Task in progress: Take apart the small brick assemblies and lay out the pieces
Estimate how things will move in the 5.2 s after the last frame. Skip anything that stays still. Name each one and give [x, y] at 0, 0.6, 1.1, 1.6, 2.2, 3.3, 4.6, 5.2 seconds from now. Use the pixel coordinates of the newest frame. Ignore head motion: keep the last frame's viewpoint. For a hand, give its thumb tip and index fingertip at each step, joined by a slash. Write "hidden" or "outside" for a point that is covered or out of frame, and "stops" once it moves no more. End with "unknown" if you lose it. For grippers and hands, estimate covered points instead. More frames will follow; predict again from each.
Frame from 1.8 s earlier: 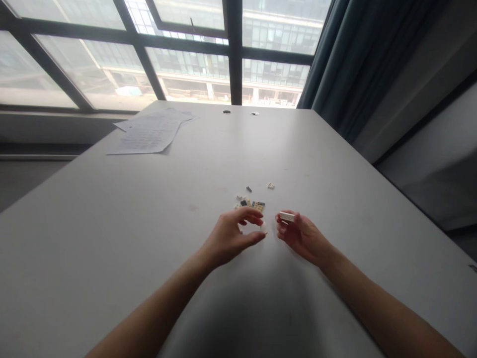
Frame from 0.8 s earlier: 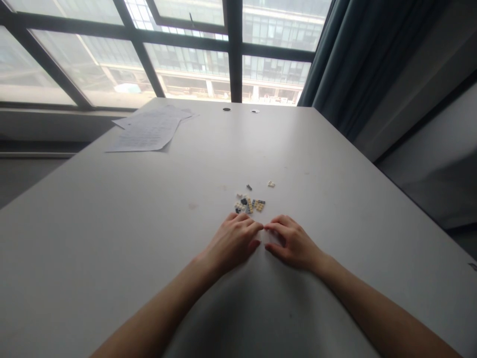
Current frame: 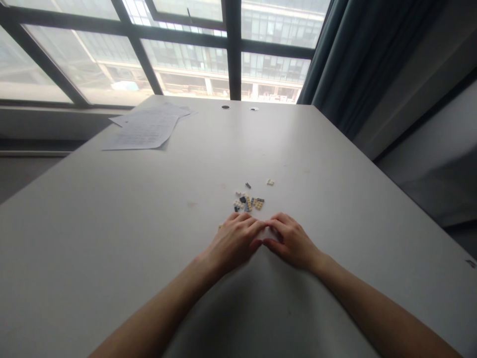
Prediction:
left hand: [261, 240]/[268, 227] [261, 237]/[265, 235] [260, 236]/[263, 235] [261, 236]/[262, 237] [261, 237]/[260, 235] [261, 236]/[259, 235] [257, 238]/[254, 230] [242, 206]/[244, 199]

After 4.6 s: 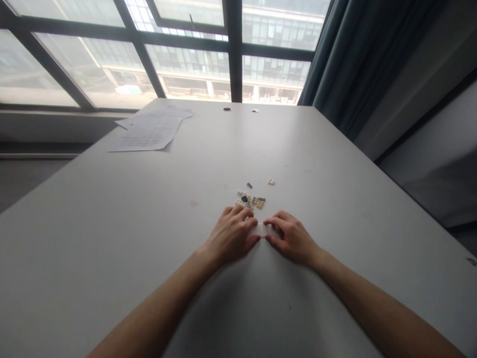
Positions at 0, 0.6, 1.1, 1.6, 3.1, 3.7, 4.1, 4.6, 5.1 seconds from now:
dark square brick piece: [244, 199] [244, 199] [245, 197] [267, 216] [273, 229] [284, 220] stops
left hand: [259, 236]/[256, 228] [243, 205]/[246, 199] [245, 197]/[246, 198] [264, 219]/[262, 216] [272, 232]/[270, 238] [269, 231]/[266, 238] [249, 212]/[247, 214] [246, 204]/[248, 200] [246, 197]/[245, 198]
right hand: [268, 236]/[264, 226] [268, 235]/[263, 224] [268, 235]/[263, 225] [269, 233]/[269, 223] [273, 233]/[274, 228] [284, 223]/[286, 221] [282, 223]/[285, 221] stops

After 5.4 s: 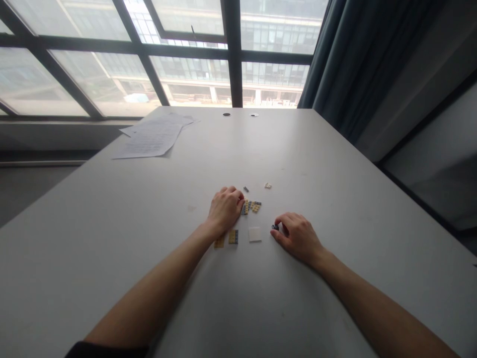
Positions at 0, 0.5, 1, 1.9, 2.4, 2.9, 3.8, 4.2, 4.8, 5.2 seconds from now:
small dark gray brick with knob: hidden hidden [229, 270] [235, 263] [234, 263] [234, 266] [233, 269] [232, 269] [228, 267] [228, 267]
small dark gray brick: [234, 213] [234, 213] [234, 213] [234, 213] [234, 213] [234, 213] [234, 213] [231, 213] [226, 240] hidden
left hand: [244, 199]/[243, 202] [230, 245]/[234, 244] [230, 274]/[229, 267] [234, 266]/[238, 269] [231, 262]/[235, 267] [230, 267]/[235, 268] [232, 272]/[236, 269] [232, 273]/[235, 272] [228, 270]/[231, 260] [227, 277]/[230, 276]
right hand: [274, 230]/[276, 228] [275, 230]/[276, 226] [268, 226]/[267, 222] [241, 265]/[238, 266] [242, 263]/[234, 264] [241, 268]/[238, 271] [235, 215]/[237, 211] [233, 212]/[234, 217] [231, 238]/[229, 239] [230, 276]/[236, 273]

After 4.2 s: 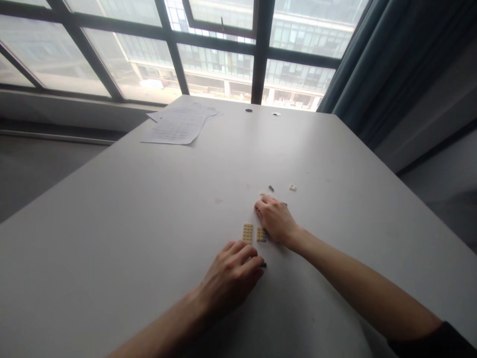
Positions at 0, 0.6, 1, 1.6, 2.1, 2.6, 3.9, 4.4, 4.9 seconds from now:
small dark gray brick: [257, 209] [260, 236] hidden hidden hidden hidden [268, 267] [268, 263] [269, 258]
left hand: [262, 268]/[263, 268] [259, 265]/[265, 256] [259, 272]/[265, 271] [264, 281]/[268, 276] [258, 271]/[266, 270] [257, 274]/[265, 275] [258, 264]/[261, 265] stops
right hand: [259, 208]/[258, 213] [262, 234]/[261, 234] [265, 271]/[268, 269] [267, 266]/[274, 275] [264, 277]/[270, 273] [269, 275]/[270, 281] [269, 268]/[270, 273] [271, 266]/[270, 268] [273, 265]/[269, 260]

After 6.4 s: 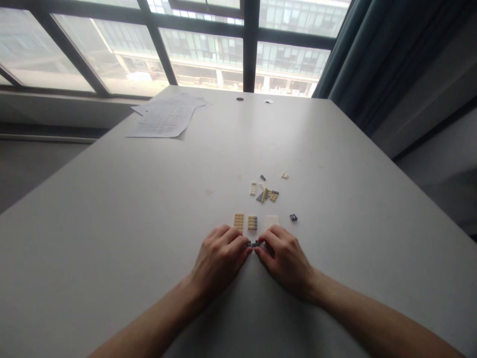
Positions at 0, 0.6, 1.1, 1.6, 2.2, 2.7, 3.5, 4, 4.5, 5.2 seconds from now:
small tan plate assembly: [265, 195] [265, 195] [265, 195] [265, 195] [265, 195] [266, 194] [267, 193] [272, 232] stops
left hand: [249, 246]/[247, 249] [248, 245]/[246, 250] [249, 247]/[248, 244] [247, 244]/[249, 240] [258, 196]/[253, 197] [268, 192]/[264, 191] [266, 199]/[265, 200] [267, 239]/[272, 238] [264, 237]/[269, 233] [266, 238]/[269, 239]
right hand: [259, 248]/[259, 246] [260, 247]/[259, 247] [258, 249]/[258, 245] [256, 250]/[256, 246] [255, 250]/[256, 246] [254, 251]/[255, 247] [261, 243]/[261, 244] [275, 235]/[274, 248] [278, 232]/[275, 244] [278, 234]/[274, 242]

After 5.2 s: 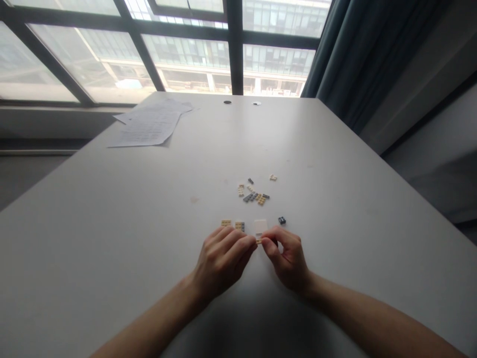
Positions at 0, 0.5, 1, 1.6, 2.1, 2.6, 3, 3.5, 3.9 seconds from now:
right hand: [264, 240]/[261, 249] [264, 240]/[259, 245] [264, 241]/[265, 253] [265, 240]/[267, 259] [264, 239]/[266, 257] [260, 240]/[259, 248] [258, 240]/[255, 250] [260, 241]/[257, 250] [260, 245]/[260, 251]

